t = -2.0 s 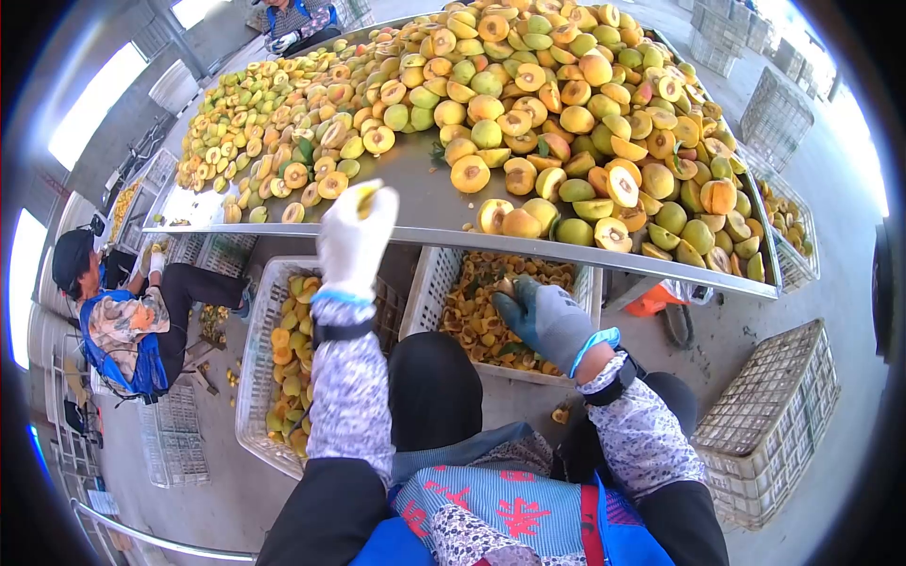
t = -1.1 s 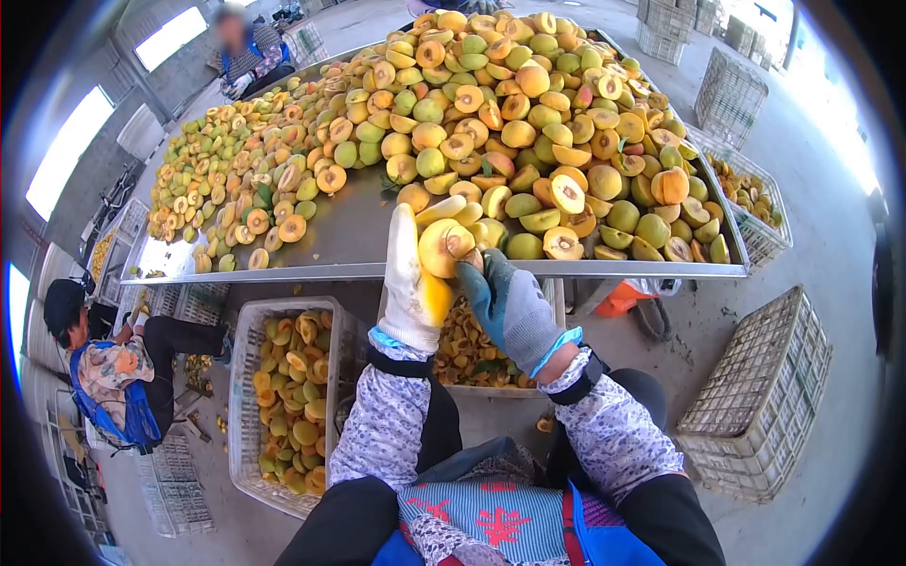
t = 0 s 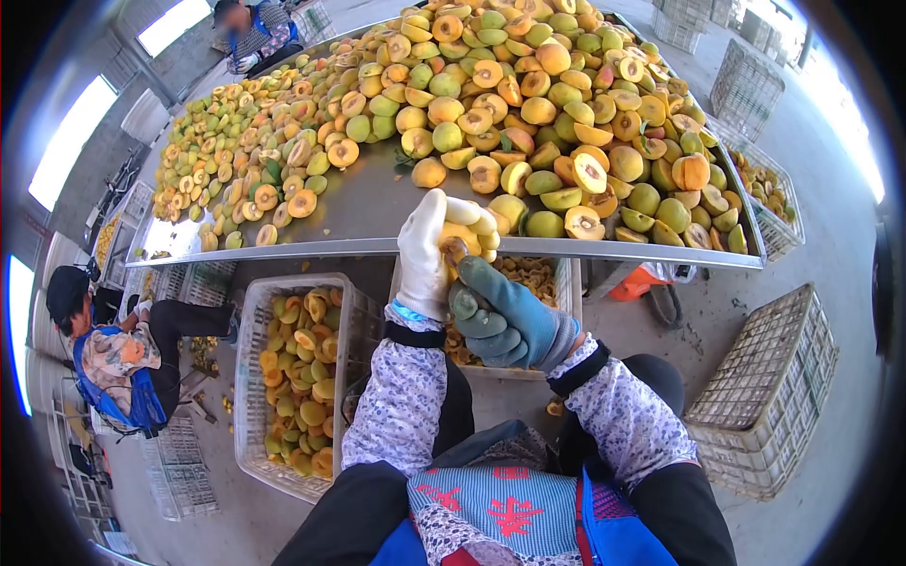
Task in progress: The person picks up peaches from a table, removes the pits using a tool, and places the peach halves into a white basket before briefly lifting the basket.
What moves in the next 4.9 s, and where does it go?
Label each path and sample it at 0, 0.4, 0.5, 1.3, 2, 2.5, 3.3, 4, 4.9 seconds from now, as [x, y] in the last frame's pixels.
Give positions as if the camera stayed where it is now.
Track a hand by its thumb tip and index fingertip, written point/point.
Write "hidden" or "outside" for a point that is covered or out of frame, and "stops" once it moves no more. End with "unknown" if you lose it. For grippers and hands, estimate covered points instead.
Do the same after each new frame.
small metal pitting tool: [457, 255] [479, 292] [474, 293] [492, 233] [481, 248] [471, 260] [465, 277] [477, 294] [535, 232]
yellow peach half: [456, 243] [309, 292] hidden hidden hidden hidden hidden hidden hidden
yellow peach half: [462, 218] [462, 218] [462, 218] [473, 221] [464, 234] [459, 247] [461, 252] [373, 254] hidden
left hand: [429, 192]/[464, 212] [291, 266]/[302, 275] [293, 273]/[290, 281] [443, 184]/[481, 179] [414, 199]/[468, 194] [418, 192]/[469, 195] [451, 190]/[493, 230] [329, 220]/[358, 204] [497, 218]/[494, 183]
right hand: [467, 262]/[472, 310] [479, 303]/[487, 306] [475, 304]/[483, 306] [485, 247]/[481, 254] [473, 258]/[466, 270] [469, 267]/[472, 311] [463, 281]/[474, 330] [475, 311]/[491, 326] [522, 237]/[514, 260]

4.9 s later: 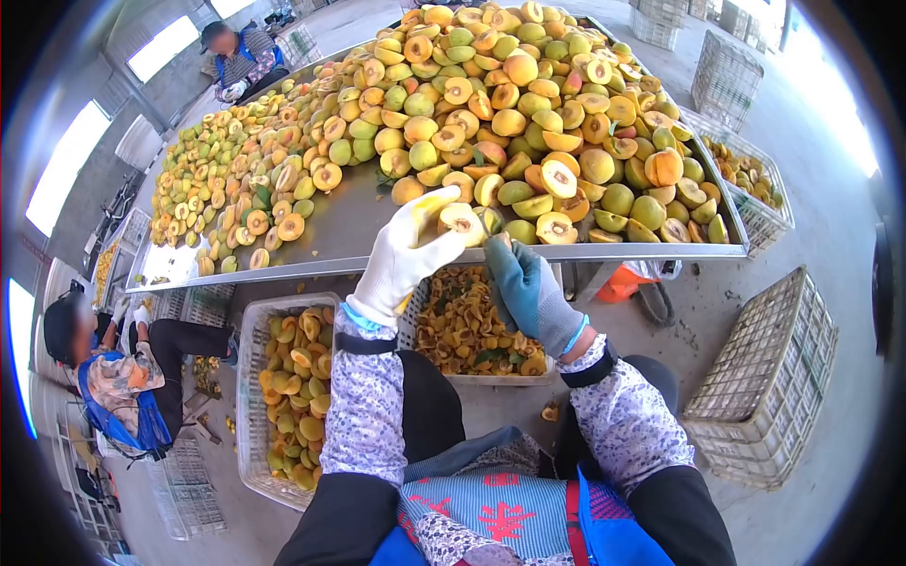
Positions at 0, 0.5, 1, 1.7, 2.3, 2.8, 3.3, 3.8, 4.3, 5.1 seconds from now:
small metal pitting tool: [503, 241] [468, 256] [447, 273] [436, 279] [468, 299] [454, 288] [453, 254] [442, 267] [435, 284] hidden
yellow-orange peach half: [460, 224] [442, 235] [432, 258] [426, 271] hidden hidden hidden hidden hidden hidden
orange-yellow peach half: [408, 190] [408, 190] [408, 190] [408, 190] [408, 190] [409, 181] [432, 240] [429, 249] [424, 264] hidden
left hand: [461, 230]/[458, 197] [426, 220]/[435, 199] [392, 218]/[434, 229] [415, 209]/[428, 259] [299, 274]/[300, 283] [421, 196]/[406, 179] [395, 213]/[432, 204] [406, 223]/[430, 217] [391, 212]/[437, 222] [271, 289]/[271, 290]
right hand: [489, 247]/[485, 269] [460, 265]/[472, 270] [435, 285]/[433, 294] [442, 286]/[456, 336] [465, 316]/[484, 314] [453, 300]/[465, 295] [443, 264]/[445, 269] [430, 279]/[424, 286] [432, 290]/[443, 331] [461, 326]/[479, 327]

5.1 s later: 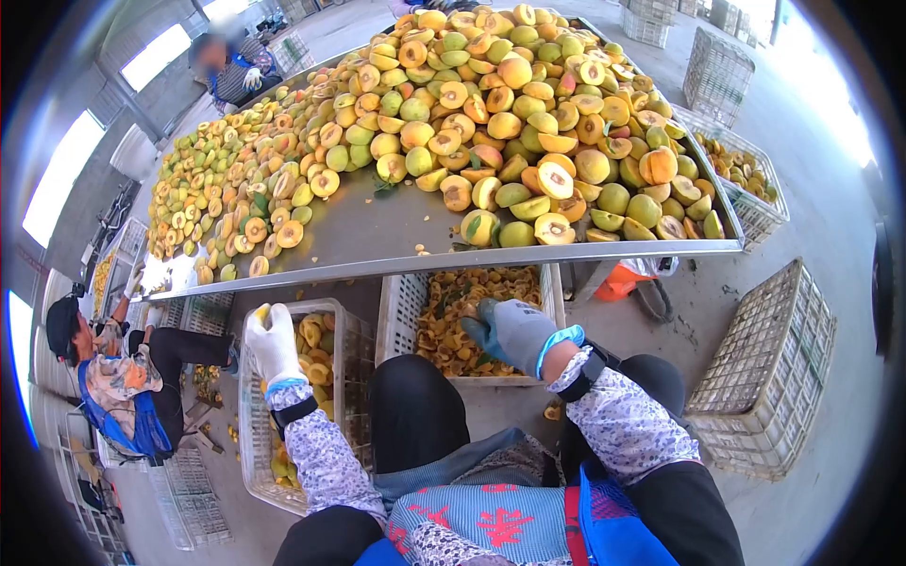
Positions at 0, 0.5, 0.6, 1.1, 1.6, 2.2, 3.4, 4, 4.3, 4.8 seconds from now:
small metal pitting tool: hidden hidden hidden [468, 249] [464, 269] [481, 236] [445, 280] hidden hidden hidden
yellow-green peach half: [480, 228] [485, 222] [482, 220] [445, 234] [450, 251] [445, 243] [439, 261] [450, 276] [448, 269] [448, 279]
left hand: [272, 296]/[272, 297] [497, 228]/[486, 201] [494, 229]/[478, 201] [407, 208]/[445, 194] [420, 213]/[455, 209] [408, 228]/[434, 201] [404, 210]/[438, 213] [442, 219]/[473, 251] [425, 217]/[464, 240] [421, 220]/[465, 245]
right hand: [463, 328]/[480, 328] [463, 338]/[477, 334] [462, 335]/[477, 329] [461, 262]/[463, 268] [456, 282]/[466, 284] [472, 247]/[482, 249] [440, 287]/[432, 309] [447, 297]/[459, 346] stops

